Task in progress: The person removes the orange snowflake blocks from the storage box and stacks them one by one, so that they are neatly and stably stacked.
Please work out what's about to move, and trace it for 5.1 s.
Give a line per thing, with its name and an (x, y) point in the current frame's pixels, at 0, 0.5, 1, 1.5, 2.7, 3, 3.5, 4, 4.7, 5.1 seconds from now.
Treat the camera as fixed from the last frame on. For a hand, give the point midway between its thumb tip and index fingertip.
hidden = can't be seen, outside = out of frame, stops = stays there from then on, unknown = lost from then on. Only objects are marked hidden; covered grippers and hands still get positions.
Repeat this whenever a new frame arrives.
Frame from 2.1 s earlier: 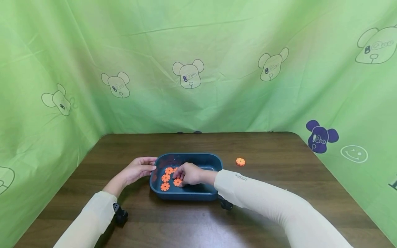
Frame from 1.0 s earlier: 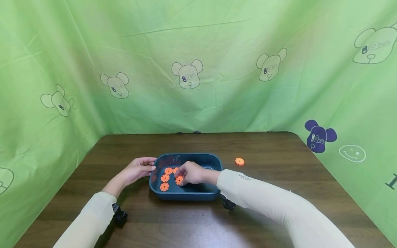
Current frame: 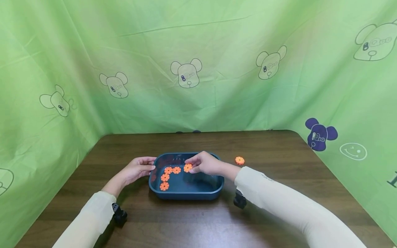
orange snowflake block: (188, 168) (200, 155) (211, 148) (226, 145) (240, 155) (240, 156) stops
right hand: (198, 167) (210, 156) (222, 149) (236, 146) (252, 155) (251, 157) (251, 158) stops

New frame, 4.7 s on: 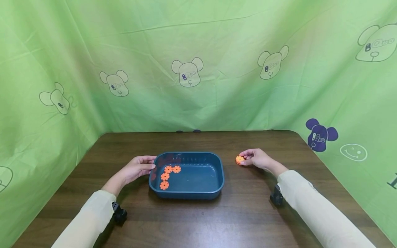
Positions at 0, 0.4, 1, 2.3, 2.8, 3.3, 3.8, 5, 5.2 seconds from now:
right hand: (250, 160) (251, 160) (252, 154) (207, 153) (188, 163) (178, 172) (176, 184) (179, 187) (180, 187)

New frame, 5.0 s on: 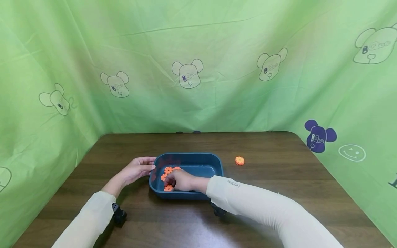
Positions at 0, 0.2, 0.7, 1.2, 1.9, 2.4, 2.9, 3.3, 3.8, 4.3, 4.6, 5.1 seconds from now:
orange snowflake block: (169, 188) (169, 187) (165, 187) (168, 187) (172, 182) (173, 177) (179, 171) (185, 166) (198, 157) (216, 148) (225, 146) (236, 147)
right hand: (179, 188) (180, 187) (177, 187) (178, 187) (181, 181) (182, 177) (188, 171) (194, 166) (208, 156) (226, 148) (236, 147) (247, 148)

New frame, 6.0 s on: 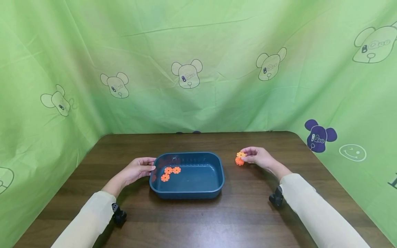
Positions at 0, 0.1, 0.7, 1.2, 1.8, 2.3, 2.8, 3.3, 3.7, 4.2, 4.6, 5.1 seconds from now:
right hand: (252, 156) (251, 156) (251, 159) (250, 159) (250, 160) (251, 159) (250, 154) (239, 147) (225, 148) (204, 154) (193, 161) (187, 167)

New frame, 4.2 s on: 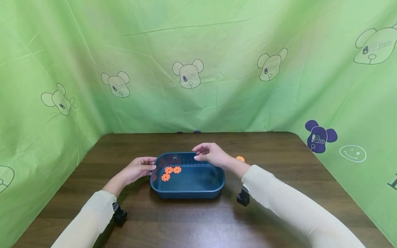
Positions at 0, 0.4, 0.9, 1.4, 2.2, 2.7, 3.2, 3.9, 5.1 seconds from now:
orange snowflake block: (177, 169) (177, 169) (177, 169) (177, 170) (179, 174) (179, 176) (180, 176) (181, 176) (186, 170)
right hand: (205, 154) (194, 161) (188, 166) (186, 168) (189, 173) (188, 176) (190, 178) (189, 178) (195, 170)

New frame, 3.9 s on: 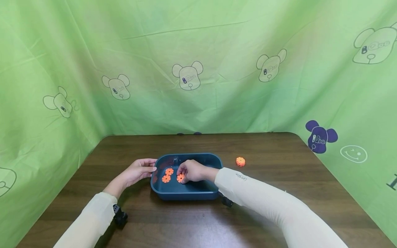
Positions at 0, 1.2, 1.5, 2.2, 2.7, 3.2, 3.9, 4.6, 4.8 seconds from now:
orange snowflake block: (181, 178) (186, 171) (190, 165) (206, 154) (220, 150) (233, 149) (242, 155) (241, 159) (240, 159)
right hand: (190, 179) (195, 171) (200, 165) (216, 155) (231, 151) (244, 151) (253, 156) (252, 159) (252, 159)

